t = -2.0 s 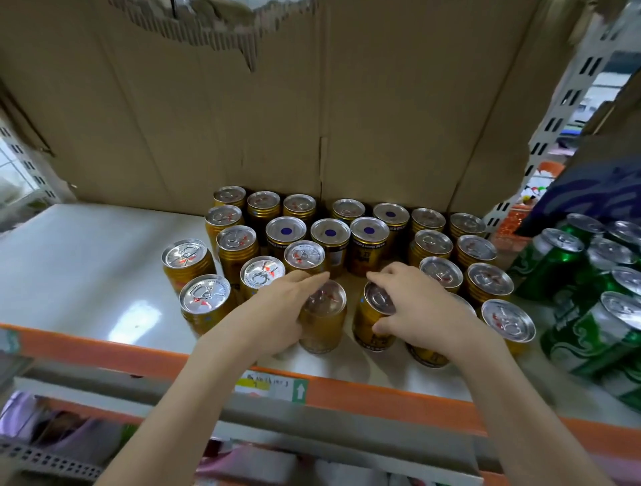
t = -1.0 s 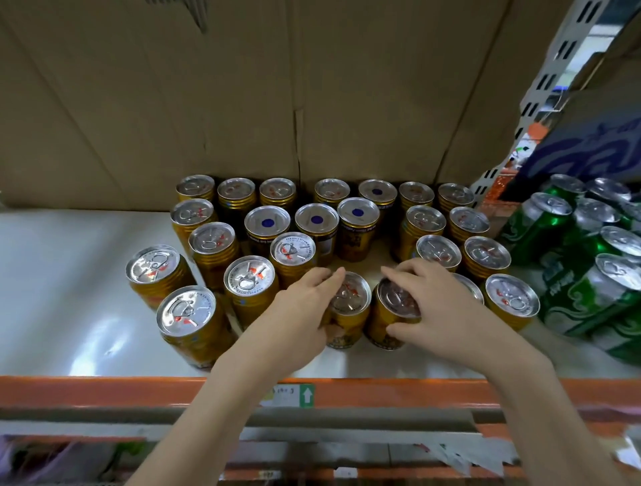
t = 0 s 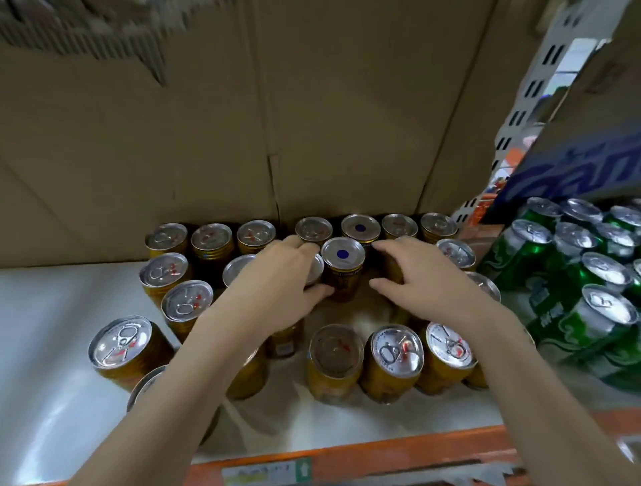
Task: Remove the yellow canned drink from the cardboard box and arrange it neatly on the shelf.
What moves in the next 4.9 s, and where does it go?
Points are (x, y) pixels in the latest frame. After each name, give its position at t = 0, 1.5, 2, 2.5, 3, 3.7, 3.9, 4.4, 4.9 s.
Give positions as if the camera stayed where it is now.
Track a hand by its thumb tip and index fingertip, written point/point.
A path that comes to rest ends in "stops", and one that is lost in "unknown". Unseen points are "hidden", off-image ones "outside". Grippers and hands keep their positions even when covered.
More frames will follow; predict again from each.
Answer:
yellow drink can: (312, 273) (344, 276) (343, 276) (336, 279) (341, 281) (351, 274) (327, 261) (321, 284) (317, 275)
yellow drink can: (343, 269) (448, 238) (439, 236) (429, 233) (431, 227) (424, 227) (410, 219) (361, 271) (367, 256)
left hand: (341, 283)/(324, 247) (371, 284)/(343, 249) (333, 293)/(346, 245) (326, 297)/(338, 251) (332, 296)/(342, 237) (365, 299)/(349, 267) (347, 279)/(324, 234) (339, 308)/(320, 255) (337, 283)/(320, 253)
right hand: (365, 275)/(364, 234) (432, 243)/(458, 199) (427, 275)/(436, 220) (428, 260)/(442, 206) (430, 252)/(452, 194) (422, 249)/(445, 188) (406, 237)/(425, 172) (353, 282)/(344, 220) (359, 263)/(355, 207)

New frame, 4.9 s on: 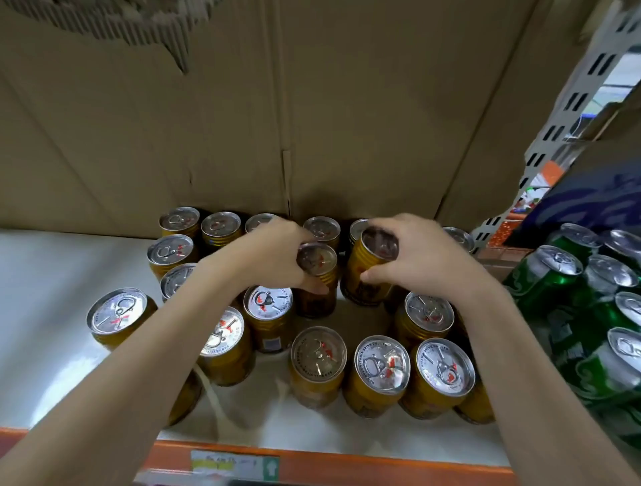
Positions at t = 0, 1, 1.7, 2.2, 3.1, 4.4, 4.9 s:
yellow drink can: (317, 278) (319, 298) (317, 303) stops
yellow drink can: (370, 266) (366, 301) (365, 309) stops
yellow drink can: (322, 233) (322, 233) (322, 233) (322, 233) (317, 254) stops
yellow drink can: (359, 233) (359, 233) (359, 233) (359, 233) (356, 255) (389, 208) (358, 235)
left hand: (331, 288)/(321, 255) (331, 319)/(326, 296) (336, 316)/(338, 301) (335, 266)/(330, 251) (304, 250)/(334, 230) (333, 258)/(328, 220) (321, 255)/(319, 233)
right hand: (355, 272)/(361, 213) (342, 309)/(345, 281) (342, 311)/(345, 284) (359, 255)/(359, 232) (360, 256)/(342, 216) (367, 224)/(406, 169) (351, 255)/(352, 198)

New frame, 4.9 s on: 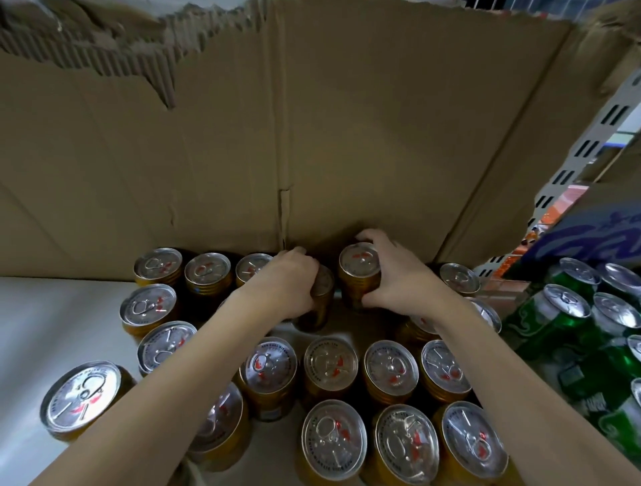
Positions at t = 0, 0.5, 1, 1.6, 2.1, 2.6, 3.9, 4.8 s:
yellow drink can: (316, 297) (321, 288) (331, 285) (329, 277) stops
yellow drink can: (361, 277) (358, 290) (367, 285) (372, 277) stops
yellow drink can: (166, 351) (166, 351) (166, 351) (166, 351) (166, 351) (162, 372) (252, 304) (318, 295)
yellow drink can: (239, 319) (239, 319) (239, 319) (239, 319) (239, 319) (241, 327) (361, 365) (386, 283)
left hand: (321, 300)/(316, 273) (311, 288)/(314, 269) (311, 287)/(328, 272) (243, 294)/(236, 252) (199, 363)/(193, 295) (190, 370)/(182, 305) (287, 309)/(255, 223) (340, 312)/(343, 250)
right hand: (355, 300)/(353, 236) (352, 297)/(346, 249) (363, 291)/(361, 257) (289, 289)/(299, 258) (221, 348)/(235, 295) (216, 340)/(246, 272) (336, 397)/(364, 300) (374, 303)/(376, 241)

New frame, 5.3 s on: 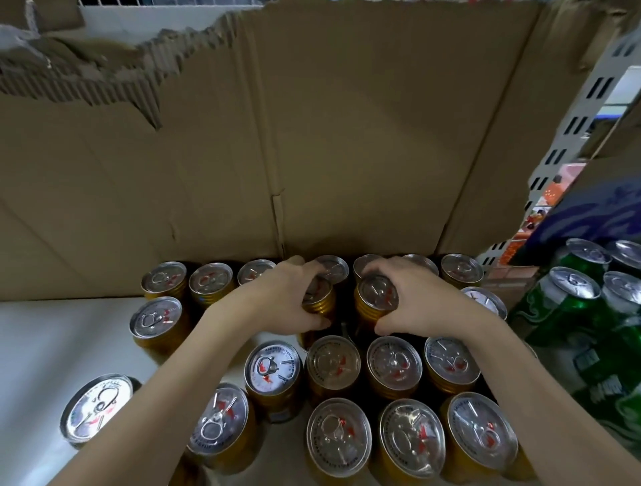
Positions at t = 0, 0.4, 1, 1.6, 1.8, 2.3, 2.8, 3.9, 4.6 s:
yellow drink can: (317, 306) (320, 314) (328, 314) stops
yellow drink can: (212, 286) (212, 286) (212, 286) (212, 286) (212, 286) (212, 295) (231, 300) (227, 284) (227, 284)
yellow drink can: (256, 274) (256, 274) (256, 274) (256, 274) (256, 274) (254, 291) (275, 284) (274, 290) (278, 277)
yellow drink can: (165, 283) (165, 283) (165, 283) (165, 283) (165, 283) (165, 283) (165, 283) (165, 283) (166, 297)
yellow drink can: (160, 328) (160, 328) (160, 328) (160, 328) (160, 328) (160, 328) (160, 328) (160, 328) (72, 338)
left hand: (333, 322)/(332, 267) (335, 329)/(326, 274) (331, 318)/(328, 312) (321, 321)/(307, 295) (264, 327)/(265, 302) (227, 300)/(212, 260) (220, 290)/(247, 272) (213, 306)/(203, 264) (91, 334)/(86, 292)
right hand: (370, 325)/(356, 264) (356, 325)/(355, 279) (355, 314)/(372, 298) (340, 309)/(346, 271) (302, 311)/(307, 277) (239, 297)/(254, 256) (260, 296)/(272, 257) (249, 289)/(260, 248) (119, 304)/(152, 263)

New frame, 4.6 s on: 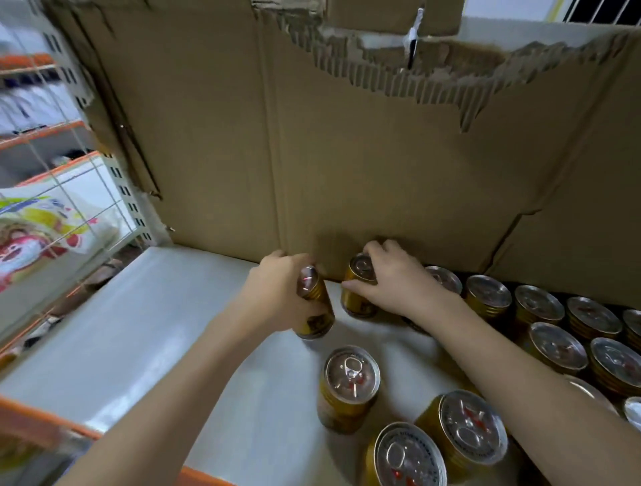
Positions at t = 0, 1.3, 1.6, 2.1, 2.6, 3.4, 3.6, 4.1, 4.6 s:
yellow drink can: (362, 285) (482, 333) (489, 335) stops
yellow drink can: (311, 302) (436, 336) (432, 335) (437, 326) stops
yellow drink can: (500, 402) (500, 402) (500, 402) (500, 402) (500, 402) (482, 401) (479, 404) (477, 409) (493, 402)
yellow drink can: (463, 435) (463, 435) (463, 435) (463, 435) (455, 425) (403, 371) (405, 368) (422, 381) (439, 387)
left hand: (325, 302)/(317, 263) (430, 335)/(437, 301) (421, 330)/(433, 299) (450, 353)/(441, 297) (483, 456)/(455, 388) (405, 386)/(437, 334) (410, 394)/(426, 335) (432, 403)/(426, 360) (451, 395)/(459, 337)
right hand: (341, 281)/(361, 251) (464, 336)/(489, 304) (479, 334)/(493, 305) (491, 348)/(494, 304) (515, 393)/(509, 333) (465, 395)/(471, 345) (469, 399)/(458, 344) (470, 415)/(473, 340) (486, 401)/(485, 337)

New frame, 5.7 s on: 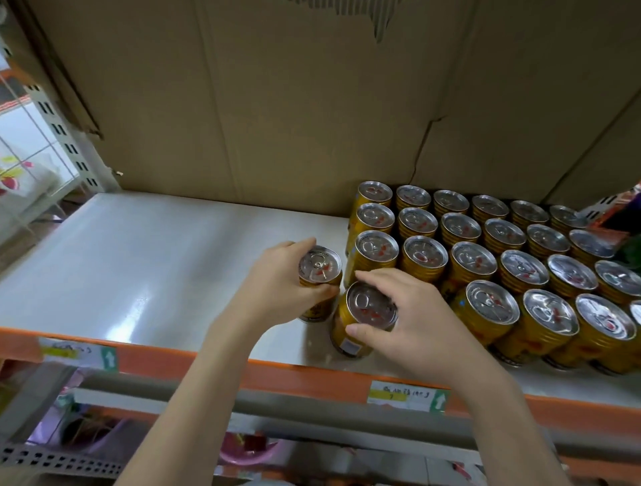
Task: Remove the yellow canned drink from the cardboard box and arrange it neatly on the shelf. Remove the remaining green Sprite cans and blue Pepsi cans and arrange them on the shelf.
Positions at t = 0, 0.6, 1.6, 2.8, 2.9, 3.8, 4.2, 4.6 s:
yellow drink can: (319, 283) (343, 300) (382, 301) (464, 352) (464, 352) hidden hidden hidden
yellow drink can: (363, 319) (406, 324) (429, 311) (506, 350) (506, 350) hidden hidden hidden
left hand: (339, 285)/(318, 236) (363, 309)/(344, 245) (393, 312)/(378, 253) outside outside outside outside/(622, 241) outside
right hand: (342, 323)/(348, 258) (414, 324)/(383, 304) (414, 315)/(426, 266) outside outside outside outside outside

